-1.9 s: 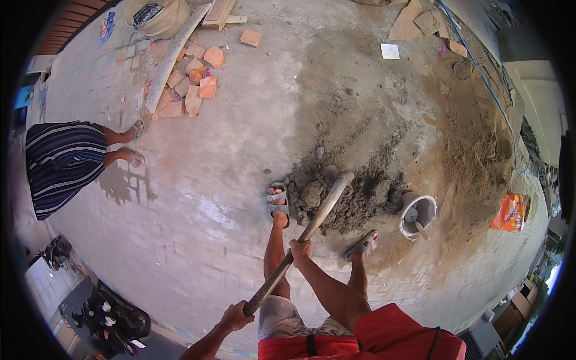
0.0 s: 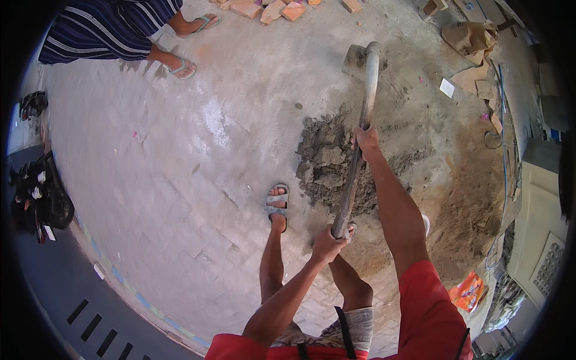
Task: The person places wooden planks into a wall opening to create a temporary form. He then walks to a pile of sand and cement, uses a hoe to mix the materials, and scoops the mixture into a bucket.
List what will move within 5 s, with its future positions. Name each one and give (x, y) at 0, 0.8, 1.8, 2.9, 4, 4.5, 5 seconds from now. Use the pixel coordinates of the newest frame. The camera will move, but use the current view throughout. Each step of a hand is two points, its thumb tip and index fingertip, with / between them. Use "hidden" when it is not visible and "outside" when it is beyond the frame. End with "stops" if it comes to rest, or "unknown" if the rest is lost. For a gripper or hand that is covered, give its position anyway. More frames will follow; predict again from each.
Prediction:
long wooden-handled hoe: (364, 135) (374, 205) (336, 200) (345, 216) (376, 233) (424, 198) (448, 191)
left hand: (345, 240)/(338, 235) (353, 312)/(347, 307) (245, 217)/(248, 202) (250, 276)/(247, 263) (308, 298)/(303, 278) (157, 245)/(155, 242) (228, 225)/(227, 224)
right hand: (354, 129)/(357, 134) (373, 222)/(373, 225) (339, 190)/(337, 191) (341, 214)/(340, 218) (384, 225)/(380, 228) (441, 249)/(446, 240) (492, 223)/(492, 220)

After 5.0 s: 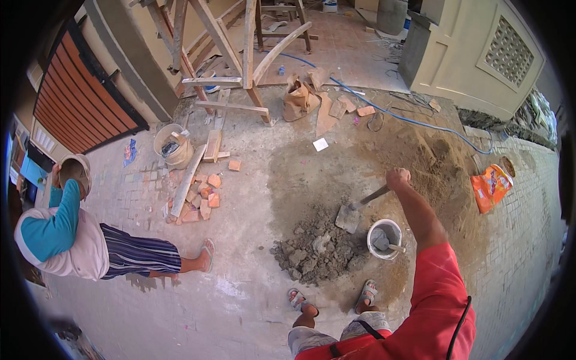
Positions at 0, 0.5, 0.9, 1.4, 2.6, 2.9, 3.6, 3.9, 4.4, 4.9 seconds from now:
long wooden-handled hoe: (365, 201) (373, 203) (376, 190) stops
left hand: (267, 324)/(267, 324) (312, 298)/(311, 298) (335, 286)/(333, 286) (429, 268)/(428, 270) (512, 213)/(511, 214) (512, 213)/(512, 214) (519, 157)/(519, 158) (524, 169)/(525, 169) (513, 143)/(510, 144) (506, 144)/(504, 143)
right hand: (392, 183)/(392, 180) (388, 178)/(385, 172) (444, 320)/(444, 320) (482, 319)/(479, 323) (534, 255)/(532, 255) (545, 215)/(543, 216) (538, 189)/(536, 190) (536, 158)/(535, 158) (513, 139)/(511, 136) (515, 137)/(513, 138)

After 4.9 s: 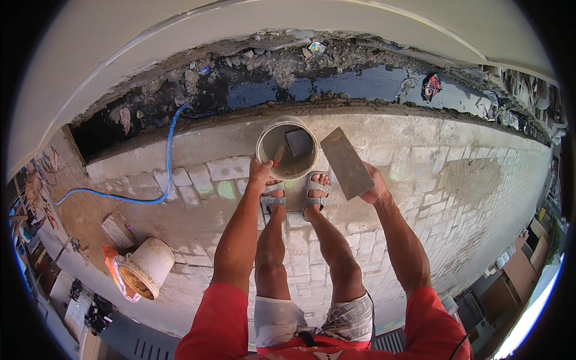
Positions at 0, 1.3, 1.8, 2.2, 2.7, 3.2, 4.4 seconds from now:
small gray bucket with tools: (287, 148) (239, 332) (258, 337) (228, 344) (191, 345) (140, 337) (100, 317)
rectangular plastering float: (347, 163) (280, 242) (139, 289) (129, 313) (123, 303) (118, 285) (99, 314)
left hand: (272, 162)/(268, 153) (254, 334)/(252, 330) (259, 338)/(261, 332) (231, 347)/(232, 342) (198, 349)/(199, 347) (149, 341)/(148, 339) (107, 319)/(103, 314)
right hand: (357, 165)/(346, 158) (282, 225)/(272, 209) (144, 281)/(145, 276) (130, 309)/(128, 301) (122, 298)/(122, 294) (122, 284)/(118, 278) (101, 311)/(98, 309)

